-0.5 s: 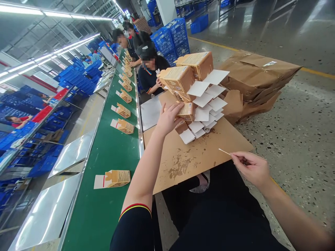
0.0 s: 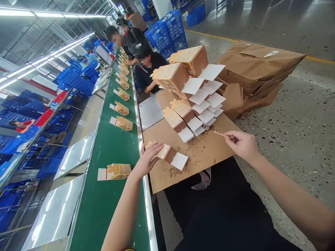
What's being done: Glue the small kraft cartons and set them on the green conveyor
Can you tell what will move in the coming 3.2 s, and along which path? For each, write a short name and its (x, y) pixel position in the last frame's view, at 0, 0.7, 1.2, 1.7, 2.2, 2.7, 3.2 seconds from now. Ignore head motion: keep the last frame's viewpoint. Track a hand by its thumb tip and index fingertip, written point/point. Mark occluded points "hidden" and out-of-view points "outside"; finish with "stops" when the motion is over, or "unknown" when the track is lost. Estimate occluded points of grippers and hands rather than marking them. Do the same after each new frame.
small kraft carton with white flaps: (166, 153) (168, 150) (171, 151) (176, 159) (179, 160) (119, 198) (116, 195)
thin glue applicator stick: (220, 134) (209, 126) (193, 165) (204, 160) (207, 163) (216, 156) (277, 87)
left hand: (156, 155)/(163, 145) (169, 154)/(166, 150) (175, 155)/(168, 150) (183, 163)/(173, 155) (187, 165)/(176, 158) (133, 189)/(121, 194) (114, 198)/(83, 203)
right hand: (224, 136)/(223, 139) (213, 127)/(214, 132) (197, 166)/(195, 170) (208, 161)/(207, 165) (212, 163)/(212, 168) (221, 156)/(221, 159) (271, 88)/(269, 94)

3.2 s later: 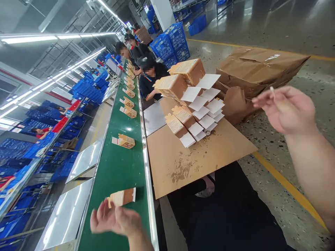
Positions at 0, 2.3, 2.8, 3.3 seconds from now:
small kraft carton with white flaps: (121, 198) (121, 165) (127, 157) (133, 151)
thin glue applicator stick: (272, 92) hidden hidden (243, 137)
left hand: (119, 200)/(91, 204) (128, 155)/(110, 156) (125, 161)/(122, 159) (136, 150)/(132, 152)

